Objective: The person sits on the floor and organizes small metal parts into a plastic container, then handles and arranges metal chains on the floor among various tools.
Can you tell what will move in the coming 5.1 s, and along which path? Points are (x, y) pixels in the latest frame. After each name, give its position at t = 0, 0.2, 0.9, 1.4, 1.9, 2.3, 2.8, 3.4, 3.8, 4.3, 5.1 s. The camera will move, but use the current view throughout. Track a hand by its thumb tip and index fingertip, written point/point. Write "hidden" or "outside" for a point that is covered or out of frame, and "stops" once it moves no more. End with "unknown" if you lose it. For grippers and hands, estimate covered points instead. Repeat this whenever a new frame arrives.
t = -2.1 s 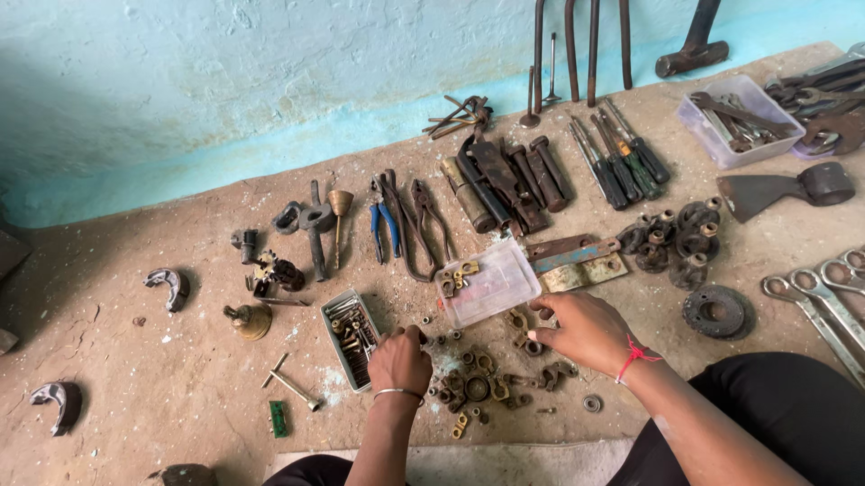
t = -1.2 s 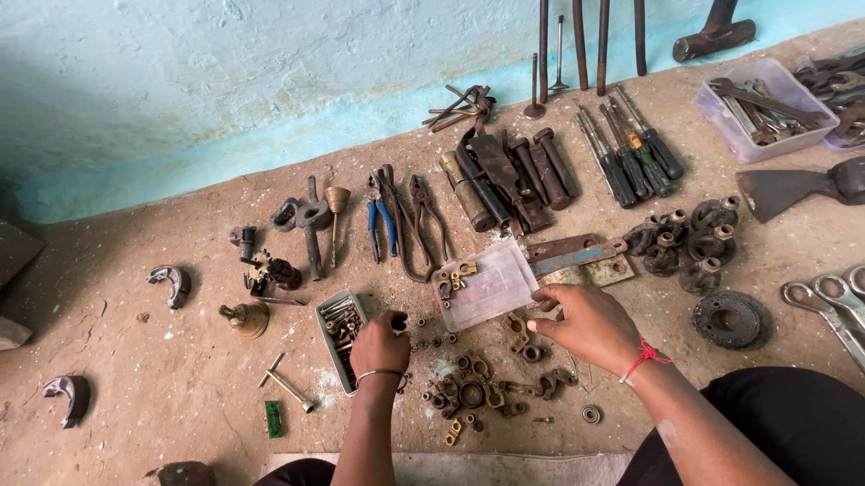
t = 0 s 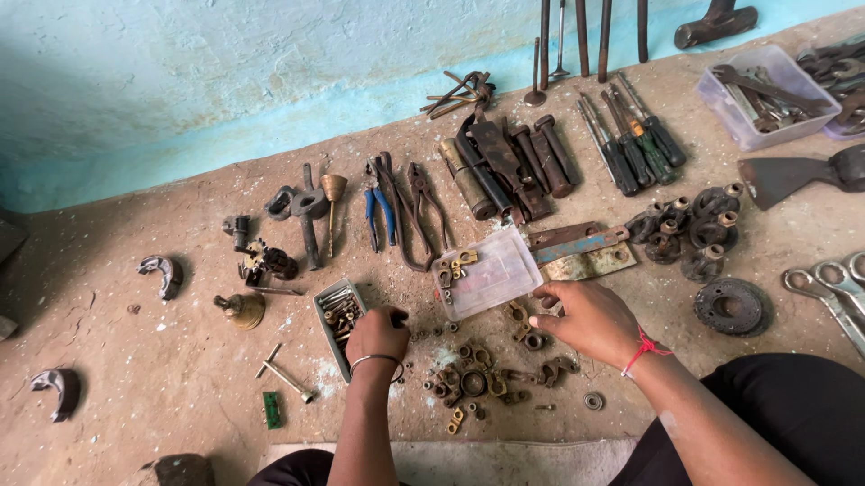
left hand: (401, 327)/(403, 316) (404, 335)/(407, 334) (433, 323)/(426, 324) (450, 315)/(441, 303) (451, 332)/(442, 327) (455, 334)/(443, 324) (456, 321)/(444, 315) (404, 359)/(395, 353) (406, 355)/(405, 358) (458, 311)/(460, 306) (391, 321)/(394, 315)
right hand: (534, 324)/(538, 295) (531, 326)/(535, 296) (526, 327)/(534, 299) (527, 327)/(535, 299) (529, 326)/(537, 299) (528, 324)/(534, 298) (528, 324)/(534, 298) (531, 329)/(535, 301) (530, 330)/(538, 301) (528, 330)/(533, 303) (520, 330)/(523, 304)

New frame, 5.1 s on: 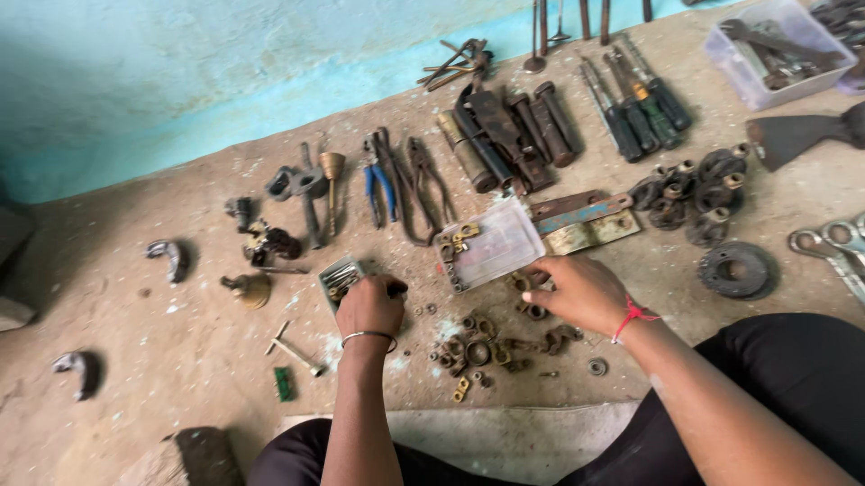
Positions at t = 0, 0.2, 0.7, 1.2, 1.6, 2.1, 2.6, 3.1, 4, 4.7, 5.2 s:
left hand: (399, 294)/(402, 287) (388, 336)/(382, 334) (409, 335)/(407, 336) (469, 286)/(463, 284) (467, 285)/(463, 283) (461, 292)/(466, 283) (468, 300)/(470, 280) (461, 307)/(465, 283) (426, 345)/(417, 341) (462, 274)/(457, 260) (446, 298)/(445, 288)

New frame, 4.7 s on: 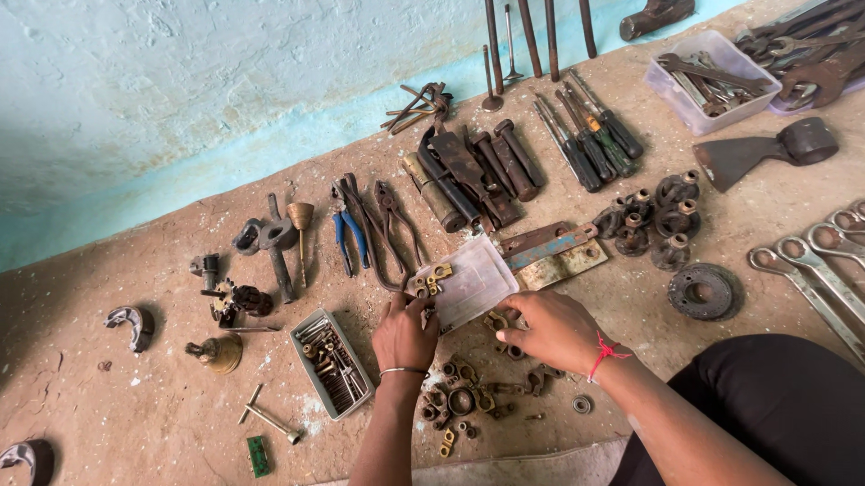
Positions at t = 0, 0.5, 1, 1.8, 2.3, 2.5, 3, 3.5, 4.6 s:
left hand: (435, 317)/(429, 303) (421, 344)/(419, 333) (434, 409)/(416, 402) (409, 361)/(394, 352) (446, 324)/(431, 313) (446, 323)/(427, 304) (450, 371)/(440, 356) (448, 325)/(439, 313) (446, 368)/(444, 365)

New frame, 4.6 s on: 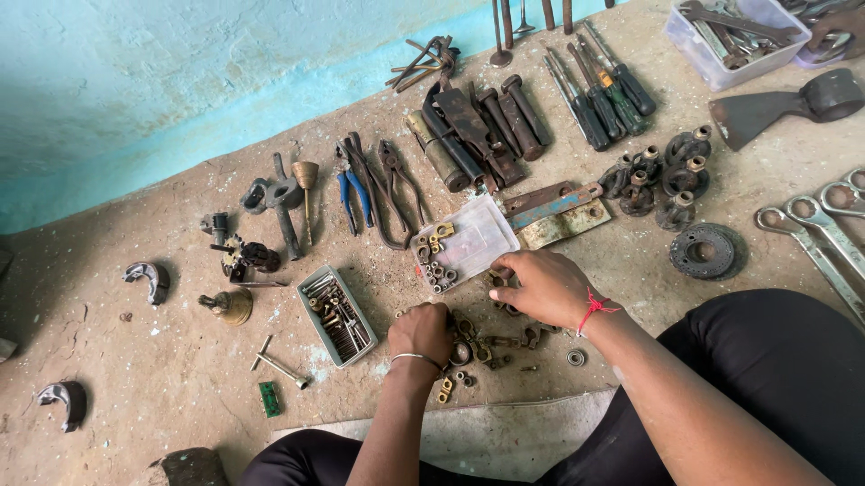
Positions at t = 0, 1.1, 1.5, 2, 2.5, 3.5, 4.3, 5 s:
brass terminal clamp: (497, 279) hidden hidden hidden hidden hidden (486, 298) (487, 244)
left hand: (443, 327)/(441, 324) (461, 283)/(448, 277) (408, 266)/(398, 267) (342, 272)/(327, 281) (351, 269)/(340, 276) (381, 268)/(372, 264) (450, 334)/(432, 329) (382, 285)/(374, 273)
right hand: (495, 296)/(497, 270) (473, 269)/(470, 273) (467, 266)/(466, 268) (459, 253)/(455, 248) (454, 254)/(452, 249) (452, 261)/(453, 255) (483, 309)/(484, 297) (478, 258)/(486, 247)

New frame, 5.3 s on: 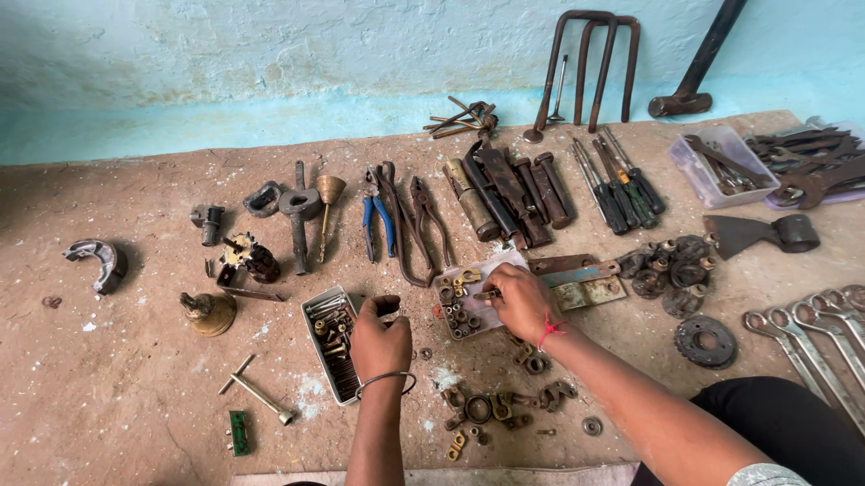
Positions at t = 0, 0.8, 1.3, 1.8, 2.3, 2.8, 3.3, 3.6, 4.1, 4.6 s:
large rusty hex nut: (534, 363) (534, 363) (534, 363) (534, 363) (534, 363) (534, 363) (528, 348) (484, 303) (470, 302) (470, 302)
brass terminal clamp: (485, 294) (495, 264) stops
tarnished terminal clamp: (519, 346) (519, 346) (519, 346) (529, 324) (526, 282) (528, 280) (521, 281) stops
right hand: (490, 302)/(488, 289) (507, 273)/(499, 270) (508, 315)/(514, 309) (521, 326)/(519, 318) (519, 298)/(534, 284) (521, 291)/(537, 288) (518, 371)/(522, 357) (486, 315)/(486, 293) (492, 316)/(482, 298) (437, 361)/(432, 353)

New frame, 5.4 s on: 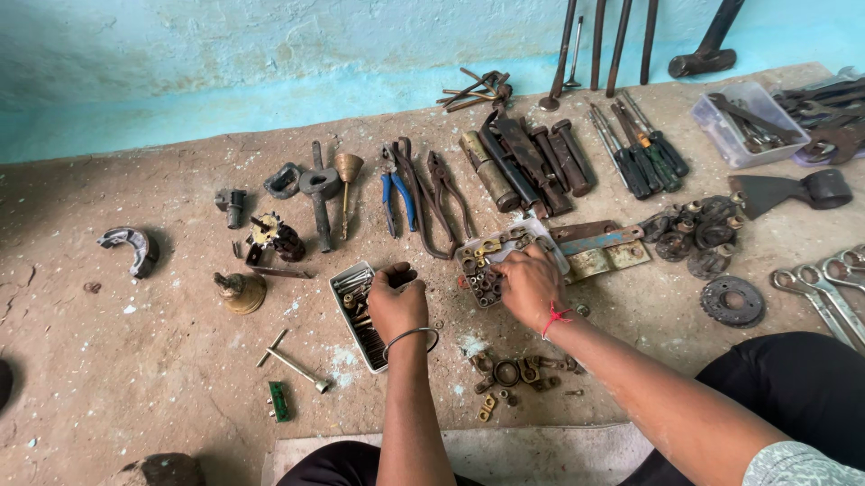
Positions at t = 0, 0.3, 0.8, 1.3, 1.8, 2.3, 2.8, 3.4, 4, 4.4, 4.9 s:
large metal ring: (507, 373) (507, 373) (507, 373) (507, 373) (507, 373) (507, 373) (507, 373) (505, 379) (548, 265) (532, 260) (530, 263)
brass clamp fitting: (528, 370) (528, 370) (528, 370) (528, 370) (528, 370) (528, 370) (528, 370) (539, 306) (548, 250) hidden hidden
bunch of rusty nuts: (481, 362) (481, 362) (481, 362) (481, 362) (482, 375) (547, 269) (514, 256) hidden hidden hidden hidden
left hand: (415, 281)/(404, 270) (408, 277)/(398, 266) (409, 277)/(397, 265) (410, 278)/(399, 266) (428, 287)/(417, 273) (424, 285)/(412, 271) (425, 281)/(413, 268) (420, 282)/(410, 269) (423, 283)/(415, 271) (424, 284)/(416, 272) (430, 287)/(423, 281)
right hand: (513, 284)/(497, 273) (463, 305)/(448, 300) (448, 323)/(448, 323) (487, 275)/(487, 272) (485, 406)/(477, 364) (537, 287)/(549, 254) (523, 275)/(519, 256) (528, 390)/(504, 375) (544, 283)/(556, 250) (535, 276)/(535, 262) (540, 296)/(538, 282)

